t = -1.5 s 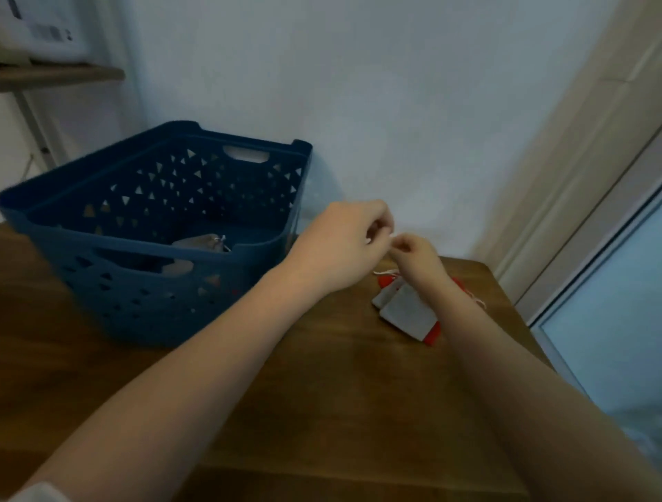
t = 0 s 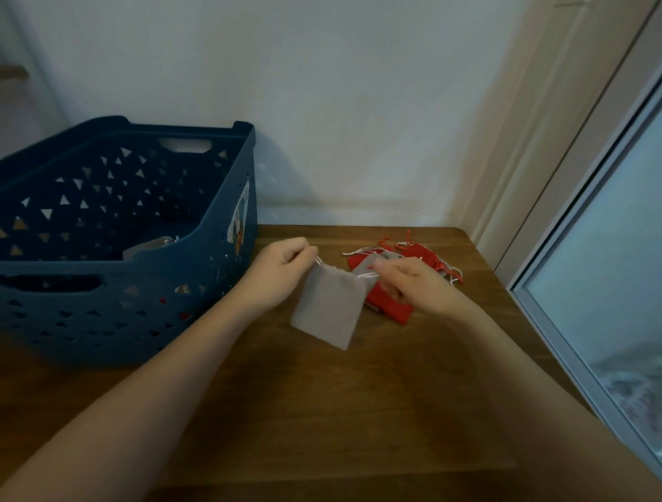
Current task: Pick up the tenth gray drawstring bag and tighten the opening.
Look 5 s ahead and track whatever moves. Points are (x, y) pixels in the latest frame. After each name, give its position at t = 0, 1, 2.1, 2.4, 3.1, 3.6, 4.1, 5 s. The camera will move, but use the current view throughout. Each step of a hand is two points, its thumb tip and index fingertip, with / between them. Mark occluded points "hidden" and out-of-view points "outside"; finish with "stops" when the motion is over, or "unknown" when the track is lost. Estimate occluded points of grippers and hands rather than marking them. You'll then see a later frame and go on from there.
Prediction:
gray drawstring bag: (331, 305) (351, 299) (355, 298) (355, 316) (370, 307) (357, 287) (365, 325) (329, 312)
left hand: (319, 246)/(314, 269) (323, 219)/(322, 242) (342, 244)/(347, 264) (352, 262)/(356, 284) (337, 263)/(346, 288) (340, 268)/(346, 283) (336, 283)/(342, 288) (339, 256)/(336, 250)
right hand: (371, 261)/(382, 294) (354, 230)/(343, 224) (383, 226)/(381, 217) (347, 217)/(335, 217) (342, 271)/(341, 276) (331, 282)/(335, 293) (333, 284)/(326, 280) (335, 260)/(330, 263)

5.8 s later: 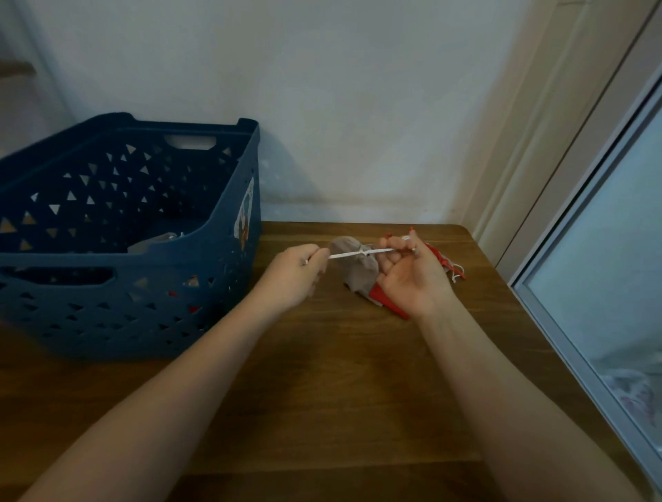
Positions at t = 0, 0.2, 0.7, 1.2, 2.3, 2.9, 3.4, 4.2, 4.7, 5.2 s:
gray drawstring bag: (355, 265) (346, 293) (330, 305) (351, 305) (362, 322) (375, 332) (363, 311) (327, 310) (340, 297) (345, 286)
left hand: (327, 245)/(326, 273) (326, 237)/(328, 264) (347, 241)/(345, 256) (339, 253)/(351, 266) (354, 267)/(360, 289) (345, 260)/(348, 291) (338, 265)/(348, 284) (335, 270)/(340, 264) (344, 264)/(344, 260) (329, 260)/(330, 272)
right hand: (407, 228)/(402, 239) (387, 234)/(367, 237) (349, 244)/(339, 256) (366, 241)/(366, 238) (340, 232)/(339, 227) (342, 264)/(333, 241) (337, 269)/(339, 258) (336, 277)/(330, 287) (342, 259)/(336, 266) (357, 264)/(351, 260)

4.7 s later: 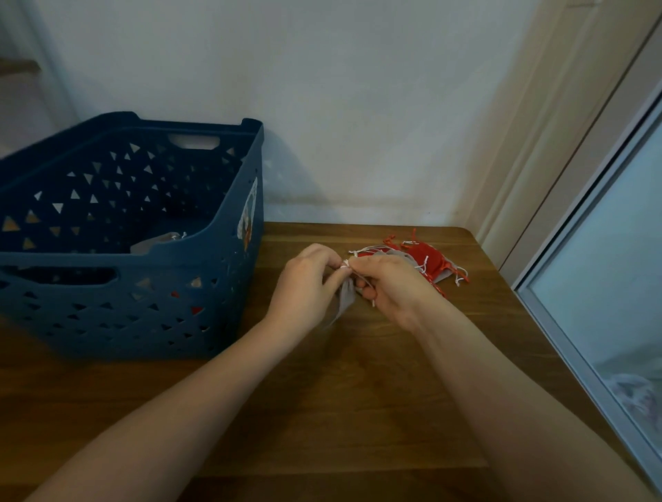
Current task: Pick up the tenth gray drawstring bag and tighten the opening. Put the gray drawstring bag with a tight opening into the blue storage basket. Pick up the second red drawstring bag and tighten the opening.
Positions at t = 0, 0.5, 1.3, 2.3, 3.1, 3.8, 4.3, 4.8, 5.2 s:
gray drawstring bag: (342, 299) (348, 289) (267, 119) hidden hidden hidden hidden hidden hidden
red drawstring bag: (413, 281) (413, 281) (413, 281) (397, 288) (350, 301) (350, 264) (361, 286) (333, 303) (353, 306)
left hand: (347, 266)/(347, 262) (332, 262)/(333, 274) (315, 146)/(316, 154) (354, 248)/(355, 251) (353, 265)/(344, 272) (320, 249)/(320, 265) (333, 245)/(331, 263) (352, 234)/(349, 239) (359, 253)/(362, 274)
right hand: (345, 261)/(339, 269) (360, 267)/(354, 263) (308, 154)/(289, 157) (407, 282)/(414, 256) (351, 276)/(349, 261) (395, 238)/(405, 261) (381, 230)/(363, 252) (349, 245)/(344, 262) (358, 233)/(344, 236)

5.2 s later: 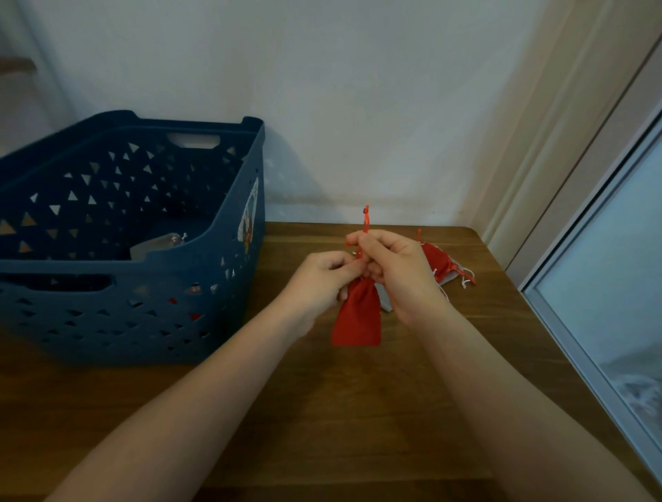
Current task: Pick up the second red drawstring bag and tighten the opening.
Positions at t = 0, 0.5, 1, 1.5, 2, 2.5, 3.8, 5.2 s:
red drawstring bag: (358, 316) (351, 320) (359, 314) (349, 292) (349, 288) (359, 316) (352, 310) (344, 295)
left hand: (363, 257)/(366, 279) (346, 260)/(347, 273) (367, 265)/(373, 270) (344, 259)/(343, 286) (339, 276)/(342, 291) (342, 287)/(347, 287) (339, 270)/(323, 280) (347, 257)/(350, 273)
right hand: (362, 236)/(348, 239) (384, 252)/(376, 231) (336, 245)/(332, 237) (346, 263)/(343, 269) (342, 273)/(333, 274) (340, 282)/(338, 288) (353, 255)/(356, 279) (353, 248)/(338, 250)

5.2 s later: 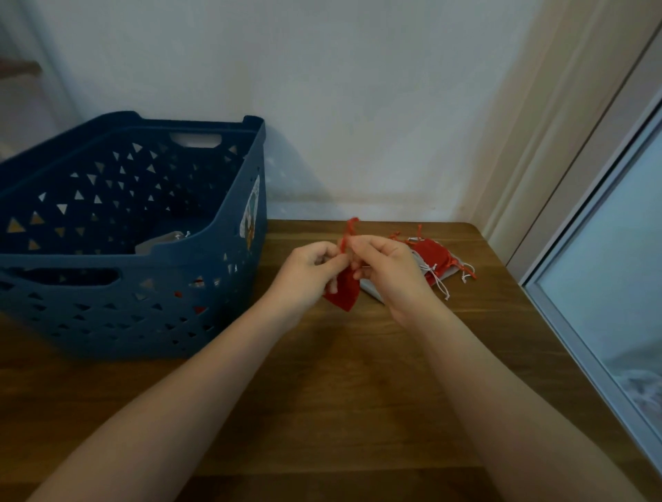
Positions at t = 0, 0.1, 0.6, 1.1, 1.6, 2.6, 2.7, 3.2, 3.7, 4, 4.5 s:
red drawstring bag: (344, 289) (344, 297) (363, 297) (367, 302) (361, 309) (343, 287) (344, 287) (348, 298) (337, 285) (346, 282) (353, 261)
left hand: (347, 252)/(350, 268) (340, 250)/(347, 266) (351, 254)/(356, 279) (359, 265)/(357, 290) (342, 259)/(342, 285) (345, 264)/(350, 265) (344, 264)/(350, 264) (338, 260)/(343, 260) (344, 244)/(349, 241) (349, 251)/(348, 242) (331, 241)/(331, 250)
right hand: (353, 243)/(338, 245) (361, 245)/(344, 240) (350, 248)/(339, 238) (352, 241)/(348, 210) (343, 273)/(332, 255) (350, 255)/(345, 258) (349, 255)/(347, 255) (344, 270)/(345, 264) (349, 250)/(343, 256) (349, 249)/(339, 254) (356, 238)/(354, 231)

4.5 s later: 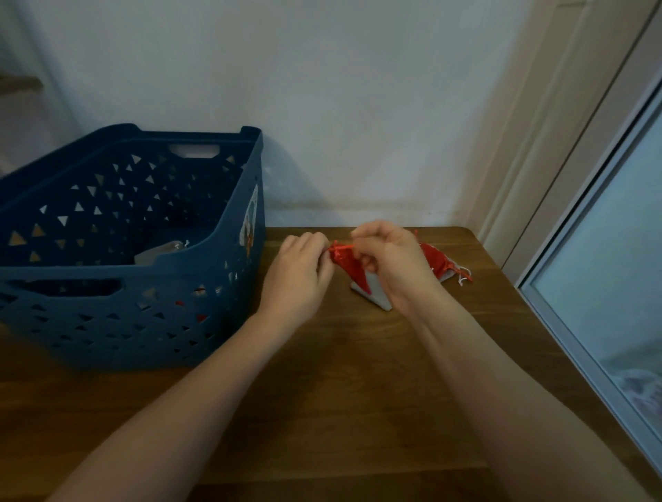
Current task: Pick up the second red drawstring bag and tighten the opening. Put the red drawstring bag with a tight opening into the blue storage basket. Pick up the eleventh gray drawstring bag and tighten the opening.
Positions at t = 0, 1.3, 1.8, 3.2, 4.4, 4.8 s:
red drawstring bag: (352, 267) (146, 138) hidden hidden hidden hidden
gray drawstring bag: (374, 292) (374, 292) (374, 292) (353, 290) (357, 266) (342, 313)
left hand: (329, 248)/(330, 257) (230, 143)/(230, 153) (282, 184)/(274, 192) (352, 260)/(355, 244) (298, 229)/(303, 243) (336, 226)/(346, 245)
right hand: (354, 245)/(352, 237) (210, 151)/(190, 144) (296, 219)/(280, 222) (369, 261)/(365, 263) (423, 228)/(420, 240) (335, 271)/(327, 269)

